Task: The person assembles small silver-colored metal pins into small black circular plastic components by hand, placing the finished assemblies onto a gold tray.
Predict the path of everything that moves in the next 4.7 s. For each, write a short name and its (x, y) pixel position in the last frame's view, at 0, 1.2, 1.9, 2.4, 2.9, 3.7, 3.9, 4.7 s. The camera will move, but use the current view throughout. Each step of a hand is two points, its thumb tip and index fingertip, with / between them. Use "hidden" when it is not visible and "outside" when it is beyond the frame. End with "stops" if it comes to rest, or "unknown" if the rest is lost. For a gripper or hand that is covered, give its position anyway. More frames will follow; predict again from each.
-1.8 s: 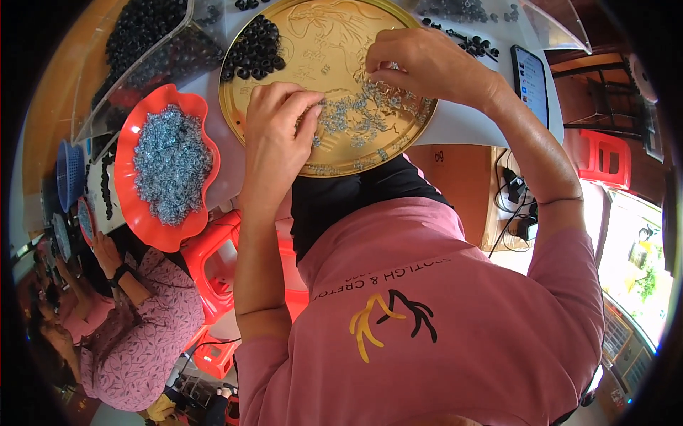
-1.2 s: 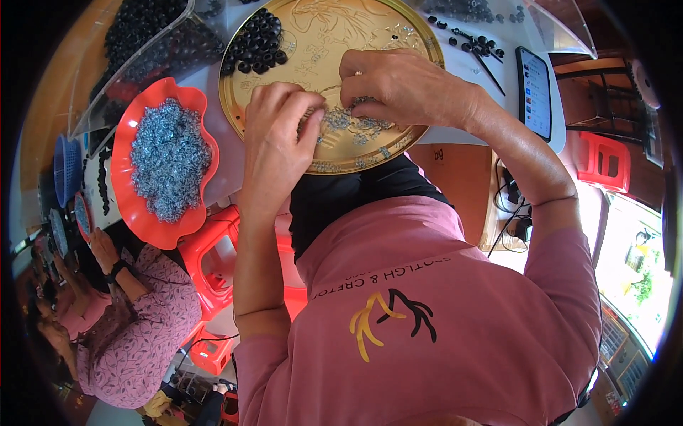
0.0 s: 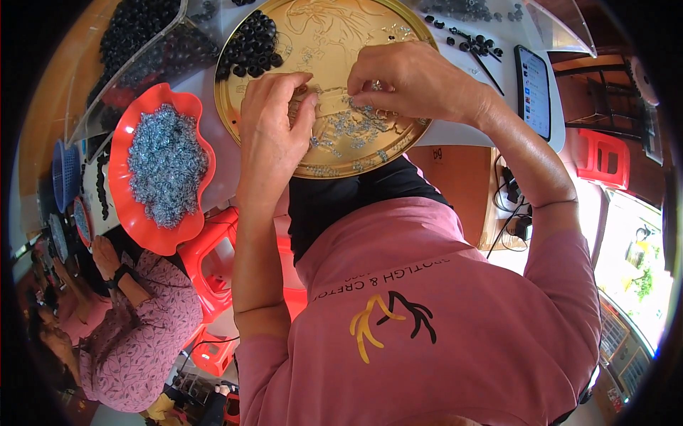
small tangle of silver metal pins: (350, 99) (342, 94) (335, 94) (330, 91) (322, 86) (314, 77) (314, 77) hidden
left hand: (311, 97)/(306, 80) (327, 105)/(325, 90) (329, 105)/(322, 81) (325, 102)/(315, 74) (319, 96)/(311, 70) (311, 87)/(309, 64) (310, 84)/(310, 63) (310, 77)/(308, 57)
right hand: (365, 93)/(361, 89) (357, 92)/(348, 87) (346, 90)/(338, 87) (348, 79)/(343, 71) (336, 84)/(335, 86) (324, 72)/(326, 69) (320, 72)/(321, 75) (354, 71)/(343, 59)

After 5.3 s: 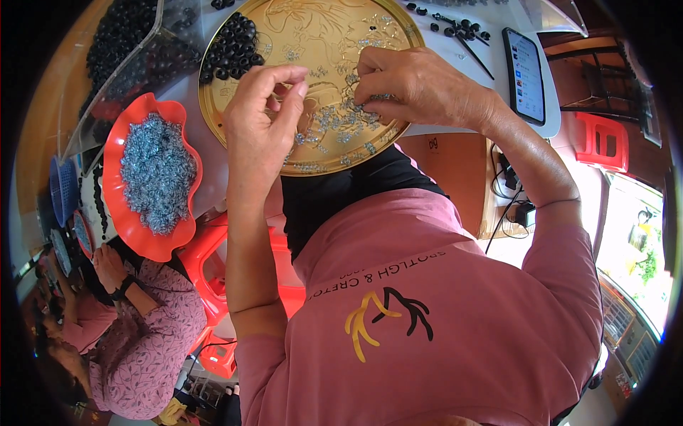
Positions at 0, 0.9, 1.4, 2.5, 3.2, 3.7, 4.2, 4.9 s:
small tangle of silver metal pins: (356, 106) (316, 73) (301, 63) (301, 55) (303, 54) (292, 54) (288, 57) (295, 47)
left hand: (299, 84)/(299, 70) (313, 84)/(305, 73) (287, 61)/(299, 73) (294, 56)/(291, 57) (301, 62)/(294, 43) (297, 64)/(290, 56) (292, 65)/(284, 57) (285, 46)/(287, 49)
right hand: (375, 105)/(367, 95) (330, 73)/(322, 58) (314, 60)/(308, 60) (314, 60)/(313, 56) (308, 49)/(309, 59) (300, 42)/(294, 50) (296, 51)/(296, 50) (305, 49)/(307, 50)

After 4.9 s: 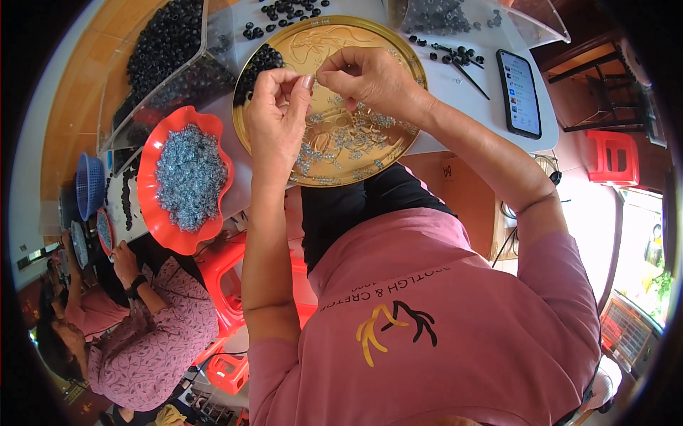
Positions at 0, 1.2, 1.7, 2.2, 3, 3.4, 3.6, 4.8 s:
small tangle of silver metal pins: (314, 78) (318, 95) (324, 89) (334, 74) (318, 77) (315, 71) (312, 69) hidden
left hand: (305, 77)/(307, 79) (309, 101)/(313, 89) (314, 88)/(318, 88) (305, 84)/(307, 86) (322, 83)/(310, 72) (312, 78)/(305, 72) (306, 74)/(302, 67) (291, 130)/(289, 121)
right hand: (322, 80)/(324, 81) (322, 87)/(322, 99) (338, 95)/(340, 90) (340, 73)/(340, 69) (331, 68)/(323, 81) (324, 72)/(322, 75) (322, 67)/(320, 72) (338, 109)/(325, 101)

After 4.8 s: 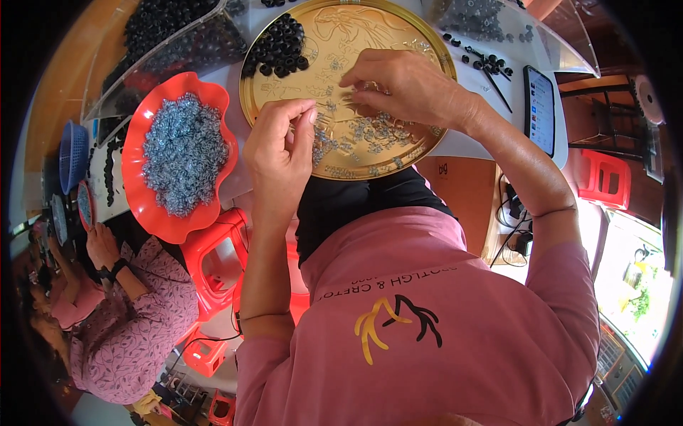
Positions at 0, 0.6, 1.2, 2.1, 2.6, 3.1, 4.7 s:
small tangle of silver metal pins: hidden hidden hidden (328, 123) (313, 114) hidden hidden
left hand: (311, 111)/(311, 101) (298, 143)/(297, 131) (295, 155)/(295, 144) (324, 132)/(318, 124) (308, 122)/(303, 113) (295, 94)/(290, 81) (322, 86)/(318, 84)
right hand: (363, 96)/(349, 84) (352, 99)/(347, 88) (348, 130)/(352, 122) (339, 126)/(327, 103) (340, 92)/(327, 79) (327, 84)/(316, 68) (333, 67)/(319, 43)

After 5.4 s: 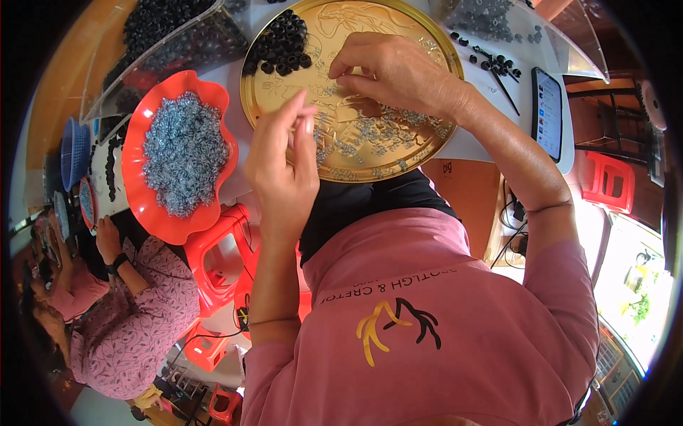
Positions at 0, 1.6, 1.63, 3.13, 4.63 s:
left hand: (304, 121)/(303, 93) (317, 123)/(313, 109) (317, 123)/(313, 109) (315, 144)/(316, 127) (340, 71)/(346, 53)
right hand: (350, 80)/(341, 71) (326, 108)/(313, 93) (325, 108)/(312, 93) (349, 43)/(347, 34) (373, 12)/outside

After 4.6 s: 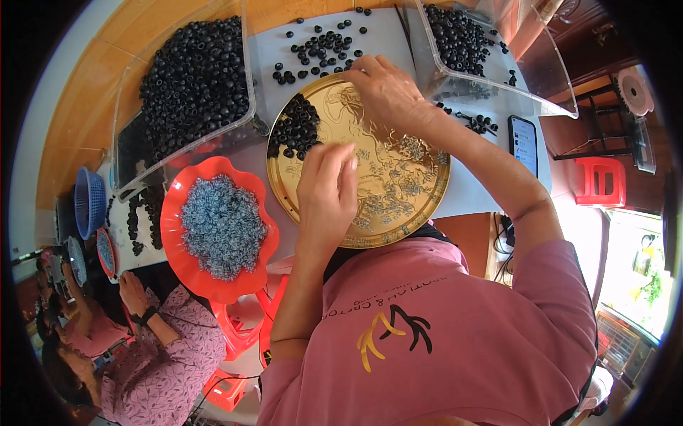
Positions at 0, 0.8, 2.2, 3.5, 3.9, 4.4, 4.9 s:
small black circular plastic component: hidden hidden (319, 141) (349, 147) (355, 143) (357, 138) (359, 131)
left hand: (349, 161)/(352, 146) (350, 80)/(341, 72) (352, 208)/(356, 193) (347, 158)/(338, 149) (350, 154)/(343, 150) (356, 149)/(348, 142) (359, 145)/(351, 138)
right hand: (366, 90)/(349, 74) (433, 134)/(425, 114) (321, 148)/(324, 134) (360, 147)/(343, 137) (365, 146)/(352, 134) (364, 142)/(357, 136) (365, 130)/(362, 132)

